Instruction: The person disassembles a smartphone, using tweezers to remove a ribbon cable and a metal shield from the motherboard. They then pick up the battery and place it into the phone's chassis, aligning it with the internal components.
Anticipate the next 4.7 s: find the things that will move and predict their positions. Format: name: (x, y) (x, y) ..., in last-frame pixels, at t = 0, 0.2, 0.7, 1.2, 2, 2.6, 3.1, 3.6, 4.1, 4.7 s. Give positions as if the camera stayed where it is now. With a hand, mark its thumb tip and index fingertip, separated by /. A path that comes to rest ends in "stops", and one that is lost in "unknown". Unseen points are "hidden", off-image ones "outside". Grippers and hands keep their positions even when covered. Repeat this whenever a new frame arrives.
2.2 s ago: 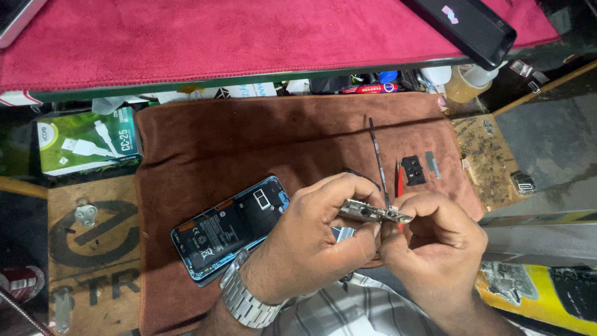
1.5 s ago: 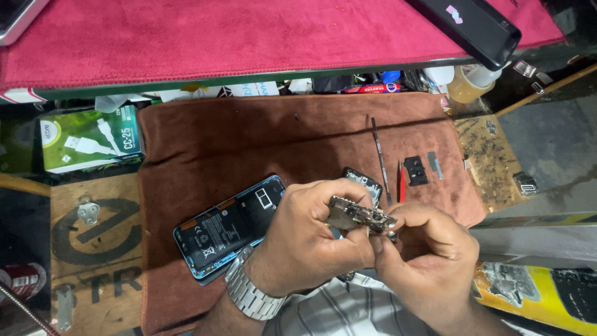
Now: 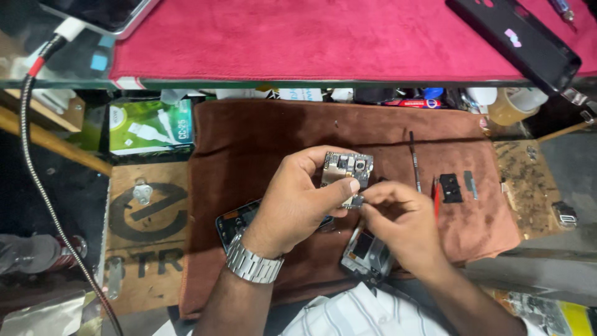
phone motherboard with metal shields: (345, 175) (353, 183) (358, 175) (360, 174) (381, 183) (381, 187) (364, 179) (351, 168) (374, 207) (433, 184)
left hand: (357, 182)/(361, 166) (368, 180)/(372, 171) (366, 184)/(359, 152) (366, 174)/(368, 158) (390, 203)/(385, 168) (396, 198)/(387, 175) (371, 196)/(363, 172) (363, 170)/(355, 153) (380, 220)/(380, 198) (242, 170)/(237, 162)
right hand: (364, 210)/(364, 200) (379, 208)/(383, 200) (371, 214)/(364, 197) (407, 204)/(412, 191) (399, 211)/(403, 197) (399, 215)/(406, 202) (401, 212)/(407, 204) (404, 208)/(405, 200) (400, 209)/(390, 195) (456, 204)/(427, 169)

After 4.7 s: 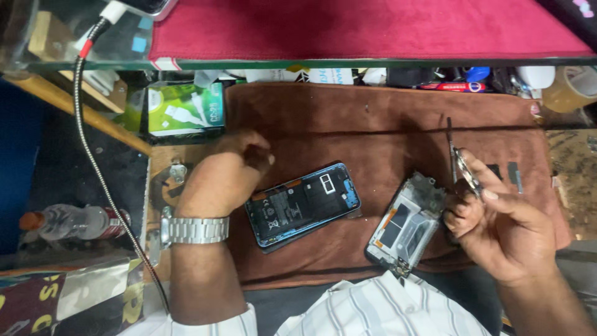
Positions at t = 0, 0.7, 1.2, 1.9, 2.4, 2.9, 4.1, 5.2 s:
phone motherboard with metal shields: (467, 174) (421, 176) (398, 161) (419, 152) stops
silver phone chassis: (409, 224) (409, 224) (409, 224) (409, 224) (419, 223) (416, 206) (432, 221) (434, 232)
tiny black camera module: hidden hidden hidden hidden (465, 192) (502, 203) (502, 207) (475, 197)
left hand: (267, 155)/(262, 147) (344, 201)/(345, 191) (373, 181)/(370, 176) (411, 212)/(410, 187) (412, 211)/(410, 183) (398, 188)/(418, 164) (440, 212)/(466, 191) (460, 221)/(467, 206)
right hand: (493, 196)/(462, 157) (426, 188)/(426, 161) (399, 162)/(408, 136) (440, 198)/(435, 188) (483, 202)/(478, 184) (520, 209)/(512, 202) (513, 216)/(512, 207) (474, 210)/(484, 200)

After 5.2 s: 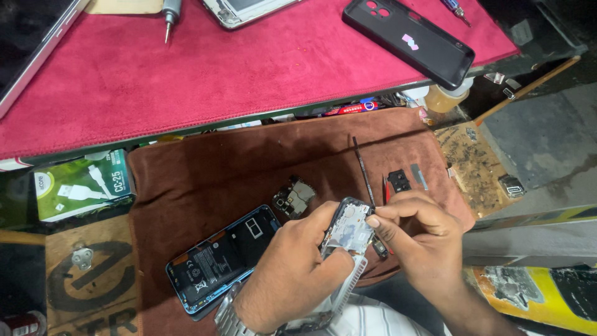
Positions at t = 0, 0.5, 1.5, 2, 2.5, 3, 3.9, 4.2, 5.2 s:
phone motherboard with metal shields: (294, 198) (294, 198) hidden hidden (358, 168) (339, 201) (326, 215) (324, 213) (333, 214)
silver phone chassis: (338, 259) (332, 261) (283, 235) (266, 233) (291, 249) (301, 263) (304, 261) (303, 261) (314, 255)
tiny black camera module: (371, 212) (361, 223) (271, 160) (254, 160) (303, 167) hidden hidden hidden hidden
left hand: (348, 249)/(356, 229) (340, 262)/(352, 237) (230, 201)/(297, 170) (209, 189)/(285, 167) (251, 185)/(308, 172) (285, 196)/(331, 181) (285, 194)/(333, 191) (285, 193)/(333, 194) (299, 196)/(342, 187)
right hand: (373, 224)/(378, 214) (370, 235)/(379, 216) (318, 216)/(313, 201) (340, 214)/(334, 207) (390, 182)/(393, 170) (385, 206)/(384, 189) (373, 212)/(366, 199) (369, 217)/(363, 198) (375, 206)/(374, 191)

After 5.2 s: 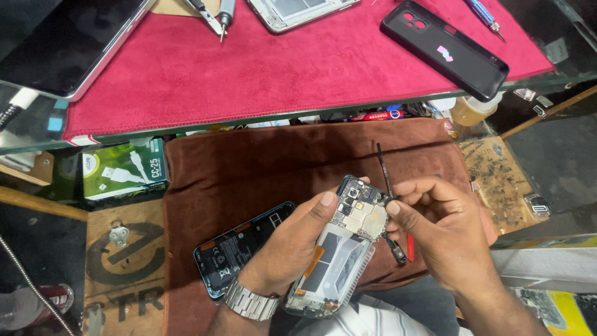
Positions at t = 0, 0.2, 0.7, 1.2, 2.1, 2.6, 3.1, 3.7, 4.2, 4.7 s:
phone motherboard with metal shields: (361, 208) (361, 209) (358, 211) (352, 200) (354, 203) (359, 209) (365, 205) (360, 199) stops
silver phone chassis: (338, 248) (338, 249) (337, 250) (336, 243) (337, 245) (339, 249) (349, 246) stops
left hand: (328, 191)/(367, 187) (332, 192)/(368, 188) (341, 200)/(361, 196) (325, 187)/(356, 190) (332, 192)/(354, 193) (336, 194)/(346, 209) (364, 223)/(367, 201) (357, 216)/(361, 198) stops
right hand: (397, 208)/(397, 194) (394, 210)/(392, 201) (381, 214)/(388, 203) (370, 233)/(386, 189) (367, 235)/(379, 196) (375, 217)/(367, 204) (381, 213)/(375, 198) (373, 223)/(363, 206) stops

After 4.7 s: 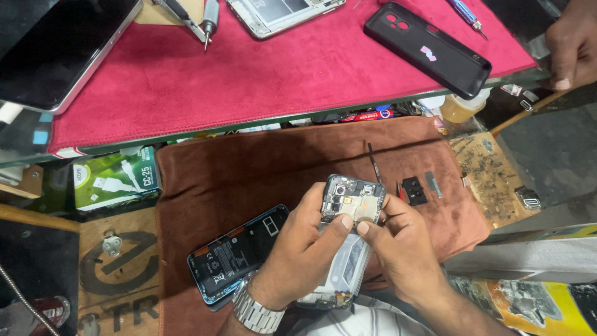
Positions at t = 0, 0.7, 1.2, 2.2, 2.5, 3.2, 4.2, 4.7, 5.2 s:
phone motherboard with metal shields: (353, 201) (349, 200) (344, 198) (307, 181) (316, 186) (330, 200) (335, 205) (329, 208) (333, 213)
silver phone chassis: (340, 243) (337, 240) (334, 239) (317, 220) (323, 229) (327, 235) stops
red tweezers: (402, 194) (402, 194) (402, 194) (472, 202) (451, 201) (462, 235) (472, 252) (468, 274) (459, 281)
left hand: (348, 217)/(353, 201) (345, 214)/(350, 201) (340, 211)/(345, 193) (330, 197)/(315, 173) (348, 211)/(323, 178) (364, 227)/(329, 182) (364, 229)/(334, 192) (361, 231)/(324, 193) (362, 234)/(325, 198)
right hand: (362, 224)/(353, 204) (356, 225)/(349, 202) (353, 223)/(345, 202) (441, 194)/(431, 174) (432, 215)/(415, 207) (410, 236)/(420, 223) (411, 238)/(425, 232) (406, 252)/(420, 251) (404, 257)/(420, 251)

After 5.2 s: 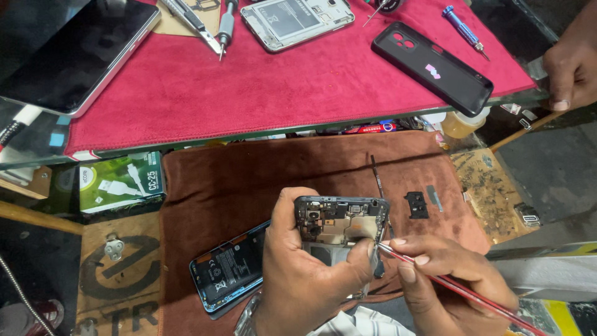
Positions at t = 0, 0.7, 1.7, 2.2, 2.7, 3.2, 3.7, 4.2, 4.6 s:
phone motherboard with metal shields: (340, 222) (337, 224) (338, 227) (336, 221) (335, 217) (334, 205) (352, 221) (367, 233) (367, 237)
silver phone chassis: (338, 246) (335, 247) (337, 250) (333, 248) (333, 245) (338, 244) (348, 243) (362, 243) (360, 246)
red tweezers: (462, 291) (441, 298) (443, 300) (413, 299) (424, 298) (476, 281) (462, 281) stops
left hand: (368, 244)/(332, 207) (368, 247)/(327, 208) (369, 246)/(326, 213) (370, 242)/(329, 213) (367, 239)/(329, 205) (361, 230)/(334, 197) (372, 241)/(341, 210) (379, 254)/(345, 223) (385, 263)/(345, 225)
right hand: (407, 267)/(423, 262) (402, 275)/(415, 276) (402, 275)/(414, 278) (379, 276)/(398, 276) (384, 266)/(402, 268) (434, 247)/(441, 235) (391, 248)/(382, 225) (392, 249)/(385, 240) (396, 252)/(389, 234)

